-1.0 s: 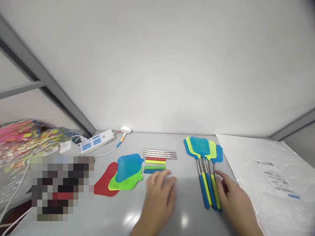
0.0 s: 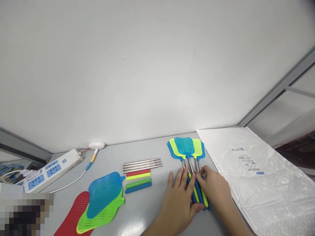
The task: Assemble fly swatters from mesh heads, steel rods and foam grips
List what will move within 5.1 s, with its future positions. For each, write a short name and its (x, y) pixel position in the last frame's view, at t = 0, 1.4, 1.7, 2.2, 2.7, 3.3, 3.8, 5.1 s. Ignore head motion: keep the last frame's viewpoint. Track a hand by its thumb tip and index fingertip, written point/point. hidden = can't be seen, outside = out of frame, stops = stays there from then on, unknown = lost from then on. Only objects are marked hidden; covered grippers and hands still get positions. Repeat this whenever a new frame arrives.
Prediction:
blue foam grip: (138, 187) (144, 196) (146, 198) (147, 195) (149, 202) (145, 203) (146, 206) outside
telescopic steel rod: (142, 161) (141, 164) (143, 163) (149, 153) (176, 191) (172, 195) (172, 196) outside
left hand: (202, 204)/(197, 175) (143, 219)/(144, 200) (141, 215)/(144, 201) (140, 213)/(145, 198) (137, 214)/(145, 208) (133, 216)/(142, 210) (133, 219)/(142, 213) outside
right hand: (198, 171)/(202, 177) (151, 160)/(152, 163) (150, 162)/(151, 164) (157, 153)/(159, 156) (185, 192)/(185, 190) (185, 193)/(184, 192) (188, 194)/(185, 190) outside

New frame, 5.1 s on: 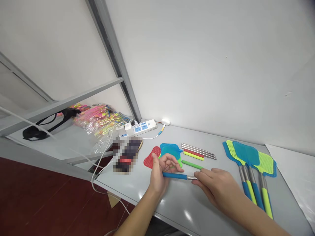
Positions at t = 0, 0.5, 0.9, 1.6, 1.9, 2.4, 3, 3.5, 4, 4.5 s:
blue foam grip: (175, 176) (171, 172) (174, 173) (161, 176) (155, 177) (164, 178) (174, 180) (194, 227) outside hidden
telescopic steel rod: (191, 178) (185, 172) (180, 168) (159, 166) (159, 166) (156, 164) (179, 168) (208, 214) outside outside
blue mesh swatter head: (170, 150) (170, 150) (170, 150) (165, 151) (160, 147) (160, 143) (189, 145) (261, 196) outside outside
left hand: (154, 152)/(176, 162) (154, 151)/(174, 162) (178, 176)/(177, 180) (157, 173)/(161, 183) (161, 173)/(163, 178) (158, 170)/(162, 176) (179, 177)/(184, 179) (209, 230)/(212, 219) outside outside
right hand: (196, 179)/(198, 184) (189, 174)/(190, 177) (179, 169)/(175, 163) (164, 163)/(160, 138) (157, 157)/(157, 137) (156, 152)/(159, 131) (188, 136)/(187, 137) (283, 206)/(266, 197) outside outside

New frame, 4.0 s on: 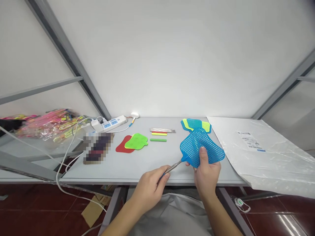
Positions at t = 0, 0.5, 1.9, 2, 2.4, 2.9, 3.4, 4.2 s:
blue foam grip: (159, 180) hidden (112, 210) (112, 207) (108, 197) (103, 182) (103, 185) (138, 155)
telescopic steel rod: (170, 169) (167, 171) (162, 169) (164, 169) (172, 163) (182, 162) (189, 158) (217, 155)
blue mesh swatter head: (201, 148) (195, 147) (184, 155) (189, 154) (231, 136) (280, 144) (292, 135) hidden
left hand: (168, 176)/(172, 169) (166, 176)/(166, 185) (161, 173)/(161, 177) (160, 173)/(158, 178) (157, 172)/(153, 178) (154, 171)/(146, 174) (151, 166)/(147, 172) (133, 144)/(134, 153)
right hand: (201, 148)/(198, 147) (184, 153)/(187, 159) (165, 166)/(165, 169) (177, 160)/(175, 163) (197, 150)/(191, 152) (234, 147)/(227, 152) (202, 152)/(195, 154) (250, 147)/(240, 152)

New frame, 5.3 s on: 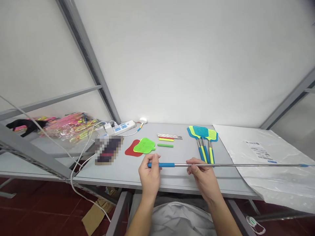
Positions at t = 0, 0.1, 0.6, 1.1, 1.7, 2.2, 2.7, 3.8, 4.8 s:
blue foam grip: (161, 165) (157, 163) (132, 161) (163, 163) (164, 161) (215, 153) (210, 146) (208, 146) hidden
telescopic steel rod: (229, 165) (225, 162) (193, 158) (184, 161) (182, 157) (217, 146) (208, 142) stops
blue mesh swatter head: (310, 165) (310, 161) (286, 157) (219, 158) (212, 152) (222, 121) (205, 130) stops
green foam grip: (165, 146) (165, 146) (165, 146) (165, 146) (165, 146) (165, 146) (165, 146) (165, 146) (177, 151)
left hand: (156, 156)/(158, 159) (149, 153)/(150, 157) (119, 151)/(123, 153) (155, 155)/(160, 159) (158, 154)/(162, 158) (202, 169)/(203, 168) (184, 152)/(187, 152) (180, 144)/(183, 148) (172, 152)/(176, 151)
right hand: (192, 163)/(189, 162) (202, 159)/(197, 159) (247, 151)/(240, 154) (198, 156)/(189, 154) (217, 152)/(215, 148) (208, 152)/(207, 151) (210, 143)/(210, 141) (208, 145)/(208, 143) (175, 133)/(175, 135)

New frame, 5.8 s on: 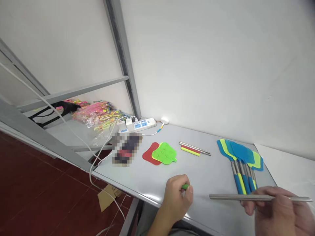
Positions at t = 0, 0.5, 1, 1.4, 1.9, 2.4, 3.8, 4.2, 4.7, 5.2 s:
green foam grip: (185, 187) (197, 185) (195, 184) (209, 196) (204, 192) (201, 193) (196, 192) (196, 192) (201, 180) (175, 172)
telescopic steel rod: (219, 173) (254, 212) (241, 210) (242, 212) (221, 184) (212, 175) (206, 174) (206, 173) (230, 172) (196, 167)
left hand: (191, 185)/(185, 193) (203, 193)/(199, 197) (204, 189)/(197, 197) (217, 206)/(215, 210) (211, 196)/(212, 195) (188, 190)/(191, 187) (193, 202)/(194, 191) (193, 202)/(194, 192) (195, 191)/(196, 194) (162, 178)/(160, 189)

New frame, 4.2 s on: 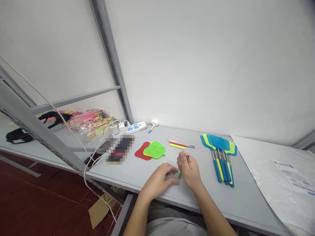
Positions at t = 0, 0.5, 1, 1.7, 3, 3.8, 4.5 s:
green foam grip: (180, 174) (185, 165) (161, 160) hidden hidden (183, 184) (183, 185)
telescopic steel rod: (187, 158) (204, 153) (177, 153) (143, 153) (170, 158) (193, 177) (197, 176)
green mesh swatter head: (155, 149) (155, 149) (155, 149) (153, 149) (179, 154) (212, 161) (223, 161)
yellow mesh swatter head: hidden hidden (143, 150) hidden (172, 162) stops
left hand: (178, 183)/(179, 175) (178, 172)/(179, 175) (150, 164)/(150, 173) (145, 158)/(149, 159) (170, 165)/(173, 162) (193, 183)/(196, 175) (194, 184)/(198, 175)
right hand: (180, 154)/(183, 165) (211, 142)/(205, 153) (187, 142)/(178, 146) (150, 157)/(150, 149) (187, 162)/(185, 158) (210, 170)/(208, 179) (220, 171)/(215, 181)

